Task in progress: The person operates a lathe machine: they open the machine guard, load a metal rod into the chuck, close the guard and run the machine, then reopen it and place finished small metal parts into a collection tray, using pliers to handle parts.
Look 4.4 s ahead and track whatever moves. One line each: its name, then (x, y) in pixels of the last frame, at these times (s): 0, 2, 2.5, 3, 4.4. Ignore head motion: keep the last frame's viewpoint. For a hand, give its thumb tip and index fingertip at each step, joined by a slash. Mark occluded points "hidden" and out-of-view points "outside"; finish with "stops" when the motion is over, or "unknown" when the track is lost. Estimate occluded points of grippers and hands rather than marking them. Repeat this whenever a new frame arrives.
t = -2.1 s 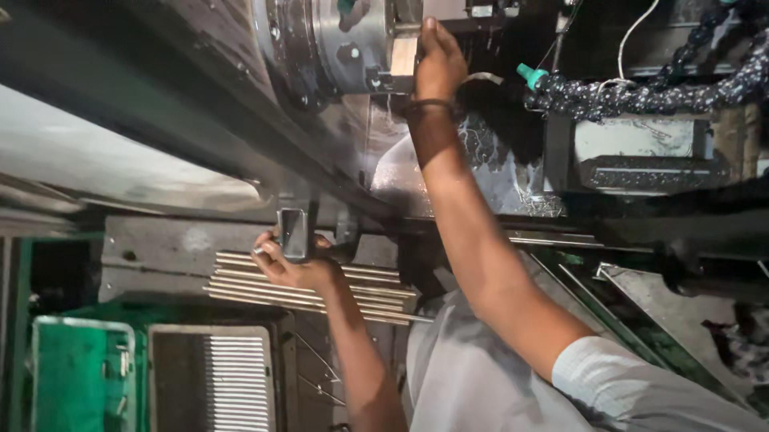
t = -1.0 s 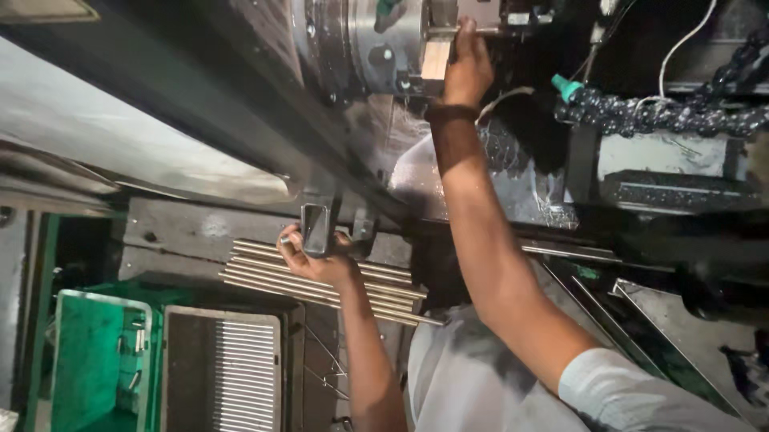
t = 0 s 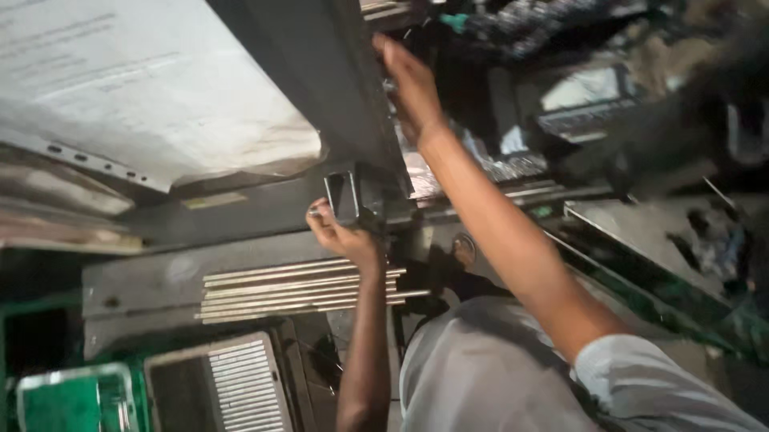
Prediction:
short shiny steel sleeve: (316, 211) hidden hidden hidden outside
left hand: (322, 211)/(332, 206) outside unknown
right hand: (381, 48)/(373, 44) outside outside outside outside

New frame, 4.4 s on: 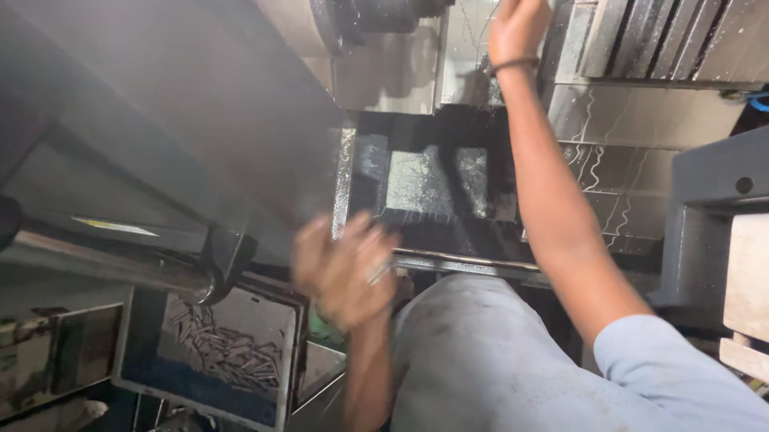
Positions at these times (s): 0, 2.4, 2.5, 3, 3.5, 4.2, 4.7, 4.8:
sliding lathe guard with window and round handle: (144, 144) (213, 205) (233, 216) (365, 244) outside stops
short shiny steel sleeve: (380, 270) (330, 325) (385, 331) (659, 379) hidden hidden outside outside
small machined pin: hidden hidden (532, 213) outside hidden hidden hidden hidden
air blow gun: hidden hidden hidden hidden hidden hidden (187, 416) outside
left hand: (371, 223)/(361, 220) (364, 327)/(362, 298) (425, 337)/(425, 311) (713, 403)/(729, 385) (585, 327)/(571, 306) outside outside outside
right hand: outside (548, 101)/(515, 96) (553, 202)/(531, 190) (762, 421)/outside (620, 403)/(656, 391) outside/(207, 413) (191, 417)/(165, 400) outside

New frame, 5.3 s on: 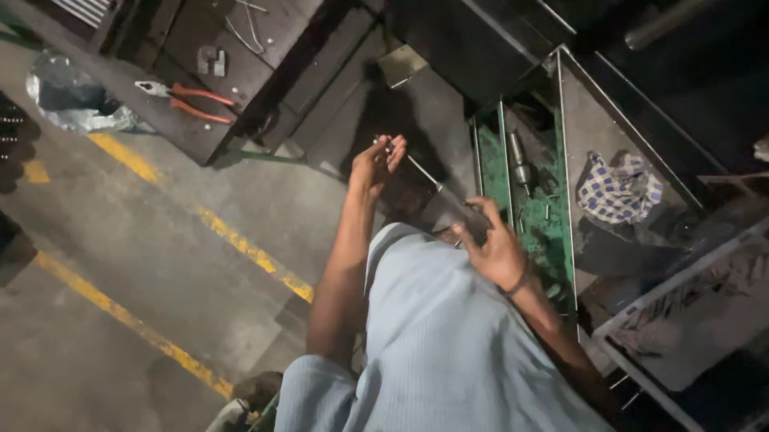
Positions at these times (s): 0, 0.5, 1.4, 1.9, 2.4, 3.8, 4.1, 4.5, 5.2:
short shiny steel sleeve: (384, 144) (389, 151) hidden hidden (451, 177) outside outside outside outside
air blow gun: (463, 214) (460, 208) (472, 198) (499, 207) (536, 223) hidden hidden hidden hidden
left hand: (384, 133)/(391, 134) (390, 144)/(399, 144) (399, 189)/(401, 176) (414, 180)/(423, 165) (446, 181)/(454, 172) outside outside outside outside
right hand: (456, 229)/(468, 204) (455, 220)/(466, 196) (468, 218)/(466, 208) (492, 218)/(489, 223) (524, 232)/(521, 241) outside outside outside outside

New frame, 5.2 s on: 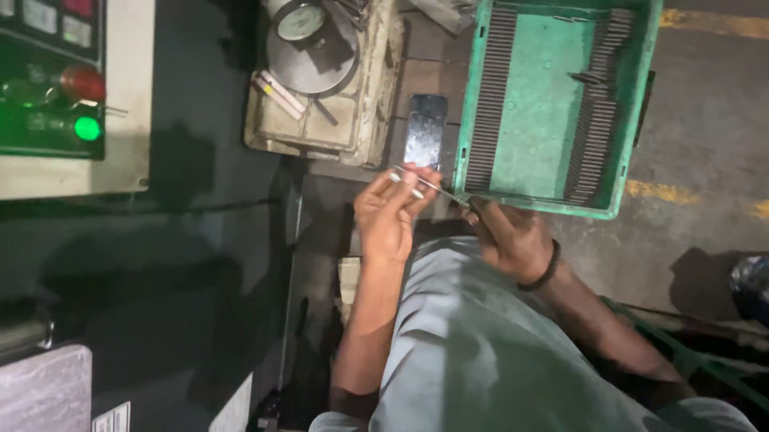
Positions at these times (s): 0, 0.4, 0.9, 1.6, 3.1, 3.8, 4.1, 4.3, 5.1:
short shiny steel sleeve: (406, 185) (409, 184) (433, 185) (371, 239) (385, 283) (387, 277) (399, 294) (403, 302) (487, 274)
small machined pin: (410, 173) (429, 174) (396, 131) (349, 72) hidden (496, 130) hidden hidden hidden
thin steel gauge pin: (447, 194) (463, 182) (545, 130) stops
left hand: (410, 178)/(415, 171) (413, 175)/(415, 167) (446, 181)/(442, 171) (378, 231)/(370, 224) (383, 262)/(382, 264) (388, 258)/(385, 256) (397, 274)/(394, 274) (404, 281)/(398, 280) (489, 260)/(492, 267)
right hand: (473, 216)/(469, 197) (501, 183)/(492, 207) (516, 175)/(518, 170) (352, 80)/(352, 63) unknown

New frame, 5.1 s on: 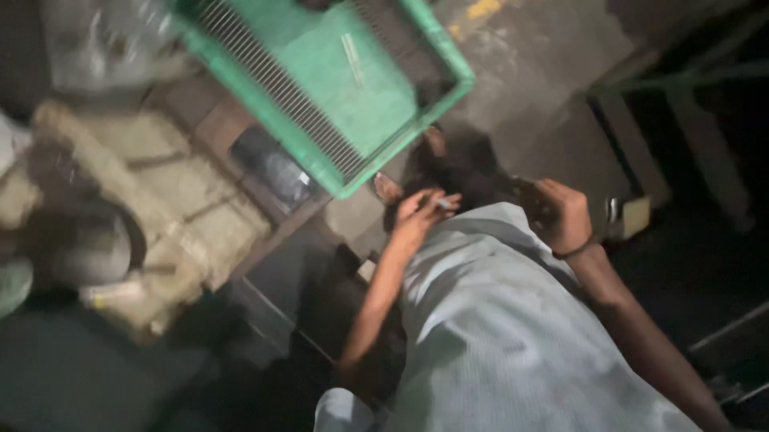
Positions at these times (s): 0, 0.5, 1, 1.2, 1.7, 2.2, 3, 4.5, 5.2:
short shiny steel sleeve: (443, 203) (658, 205) outside outside outside outside outside outside outside
left hand: (434, 192)/(443, 192) (647, 188)/(661, 199) outside/(758, 195) (761, 155)/(747, 152) outside outside outside outside outside
right hand: (518, 192)/(525, 186) (659, 218)/(695, 199) outside outside outside outside outside outside outside

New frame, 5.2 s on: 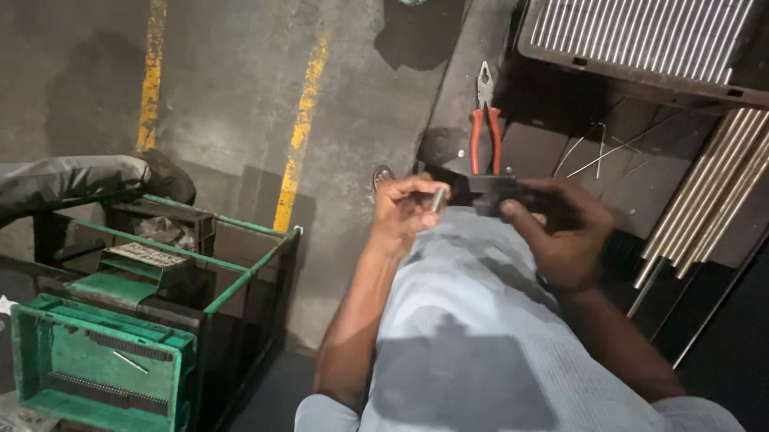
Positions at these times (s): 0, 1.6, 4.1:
short shiny steel sleeve: (439, 199) (475, 175) hidden
steel snap gauge block: (495, 194) (513, 148) (513, 148)
left hand: (440, 222)/(440, 194) (463, 176)/(470, 178) (369, 231)/(367, 236)
right hand: (498, 208)/(508, 189) (504, 182)/(513, 162) outside

